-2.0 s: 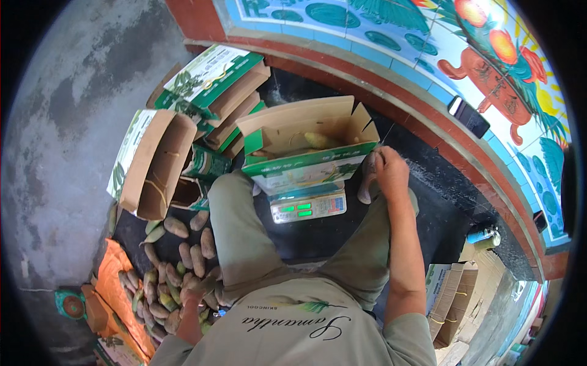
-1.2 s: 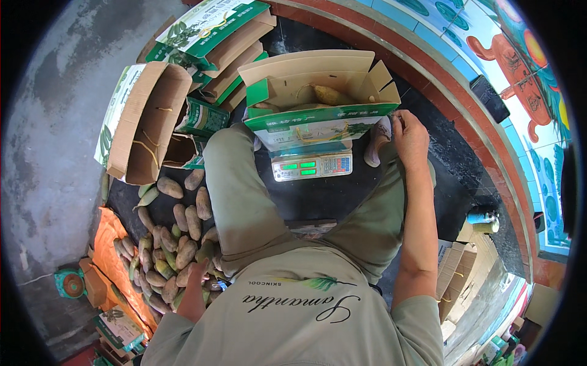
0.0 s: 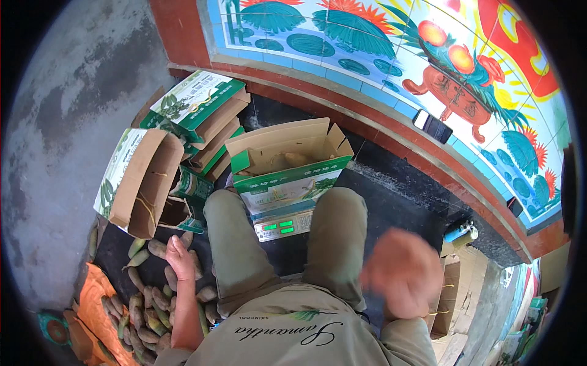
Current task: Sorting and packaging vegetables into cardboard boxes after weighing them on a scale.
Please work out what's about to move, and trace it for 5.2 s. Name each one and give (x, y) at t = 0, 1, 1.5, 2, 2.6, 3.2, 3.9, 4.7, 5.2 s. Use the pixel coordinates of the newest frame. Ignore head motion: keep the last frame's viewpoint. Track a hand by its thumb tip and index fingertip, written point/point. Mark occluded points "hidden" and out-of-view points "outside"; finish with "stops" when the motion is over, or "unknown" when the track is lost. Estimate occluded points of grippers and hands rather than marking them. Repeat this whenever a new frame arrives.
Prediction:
cardboard box with yellow rope handles: (446, 297) (446, 297) (446, 297) (446, 297) (446, 297) (446, 297) (438, 289) (440, 311) (429, 330)
left hand: (176, 236)/(184, 247) (213, 183)/(219, 195) (231, 169)/(235, 165) (237, 167)/(241, 161) (242, 168)/(245, 161) (239, 167)/(243, 162) (234, 165)/(240, 160) (234, 163)/(239, 163) unknown
right hand: (383, 279)/(374, 273) (426, 334)/(423, 346) (321, 200)/(316, 198) (317, 195)/(309, 198) (453, 202)/(443, 192) (339, 219)/(337, 219) (435, 298)/(442, 297) (433, 323)/(432, 324) (432, 335)/(429, 338)

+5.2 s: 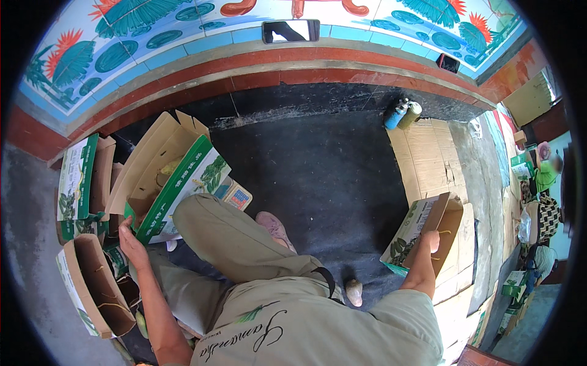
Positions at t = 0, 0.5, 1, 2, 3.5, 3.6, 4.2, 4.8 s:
green cardboard box with open flaps, filled with radishes: (170, 179) (170, 179) (170, 179) (165, 180) (327, 158) (355, 163) (383, 187) (383, 187)
right hand: (432, 232)/(431, 235) (431, 236)/(434, 236) (400, 183)/(410, 177) (172, 137)/(167, 130) (364, 121)/(364, 120) (386, 127)/(386, 127) (444, 196)/(453, 188) (426, 235)/(427, 239)

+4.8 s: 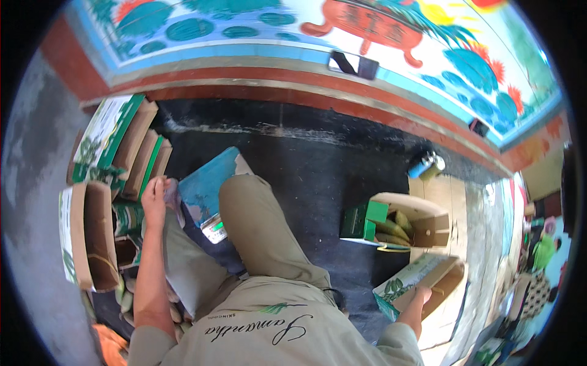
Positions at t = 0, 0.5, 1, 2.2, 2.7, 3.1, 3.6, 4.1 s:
green cardboard box with open flaps, filled with radishes: (394, 222) (394, 222) (394, 222) (394, 222) (397, 226) (397, 227) (399, 229) (415, 244)
cardboard box with yellow rope handles: (422, 288) (478, 187) (206, 151) (205, 176) stops
left hand: (160, 181)/(165, 179) (166, 180)/(171, 178) (141, 193)/(146, 187) (146, 191)/(149, 184) (138, 194)/(142, 186) (130, 199)/(133, 188) (106, 224)/(105, 213) (109, 250)/(107, 243)
right hand: (422, 284)/(422, 289) (464, 223)/(472, 214) (271, 156)/(265, 149) (328, 172)/(328, 164) (345, 242)/(351, 234) (337, 235)/(347, 225) (340, 236)/(350, 227) (378, 266)/(379, 263)

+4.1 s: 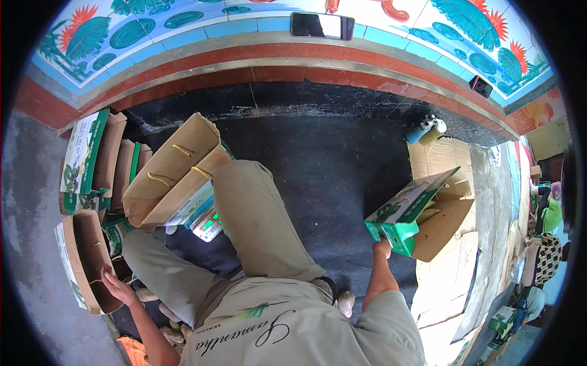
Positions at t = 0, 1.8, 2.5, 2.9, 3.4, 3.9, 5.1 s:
cardboard box with yellow rope handles: (177, 176) (177, 176) (177, 176) (175, 177) (179, 179) (182, 179) (189, 176)
large green radish with a thin root tail: hidden hidden (216, 334) (218, 335) (215, 330) (211, 330) (185, 308)
left hand: (107, 274)/(104, 266) (217, 314)/(210, 312) (225, 318)/(219, 319) (224, 324)/(216, 325) (219, 327)/(205, 330) (220, 329)/(203, 328) (202, 310)/(193, 308)
right hand: (380, 242)/(381, 238) (313, 145)/(313, 137) (305, 104)/(305, 96) (219, 161)/(207, 153) (217, 174)/(203, 165) (214, 176)/(205, 168) (220, 167)/(212, 165)

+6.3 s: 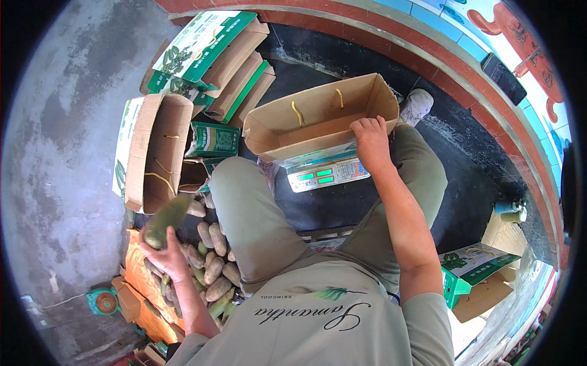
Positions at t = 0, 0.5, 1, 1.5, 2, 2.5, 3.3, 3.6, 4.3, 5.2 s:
cardboard box with yellow rope handles: (319, 124) (317, 120) (313, 118) (311, 117) (312, 119) (316, 120) (325, 121) (334, 118) (326, 119) (323, 122)
large green radish with a thin root tail: (167, 220) (213, 131) (290, 111) (305, 119) (313, 122) hidden hidden hidden hidden hidden
left hand: (171, 228)/(148, 227) (193, 140)/(175, 132) (277, 105)/(255, 102) (301, 112)/(284, 108) (315, 117)/(304, 115) (318, 121)/(315, 119) (227, 248)/(226, 246) (247, 287)/(236, 281) (277, 298)/(268, 290) (325, 264)/(324, 250)

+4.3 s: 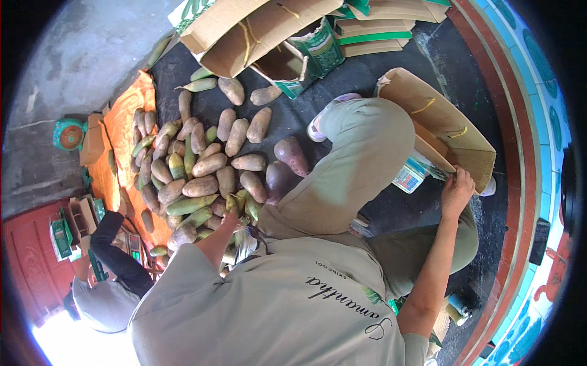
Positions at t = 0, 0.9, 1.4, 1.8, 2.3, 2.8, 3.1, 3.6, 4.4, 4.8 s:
cardboard box with yellow rope handles: (436, 133) (449, 145) (447, 144) (447, 144) (448, 144) (444, 144) (445, 145) (447, 143) (446, 142) (451, 143)
slender green radish: hidden hidden hidden hidden hidden (236, 171) (236, 93) (439, 129) hidden hidden
left hand: (254, 221)/(251, 207) (321, 229)/(329, 215) (305, 227)/(312, 215) (294, 224)/(299, 212) (260, 208)/(262, 196) (231, 175)/(216, 167) (224, 121)/(215, 117) (434, 130)/(417, 105) (281, 125)/(279, 118) (240, 203)/(237, 199)
right hand: (464, 189)/(467, 179) (455, 185)/(457, 179) (454, 186)/(458, 179) (454, 186)/(457, 180) (456, 187)/(459, 180) (456, 186)/(455, 180) (454, 185)/(454, 181) (454, 180)/(453, 177) (459, 186)/(461, 176) (463, 189)/(467, 179)

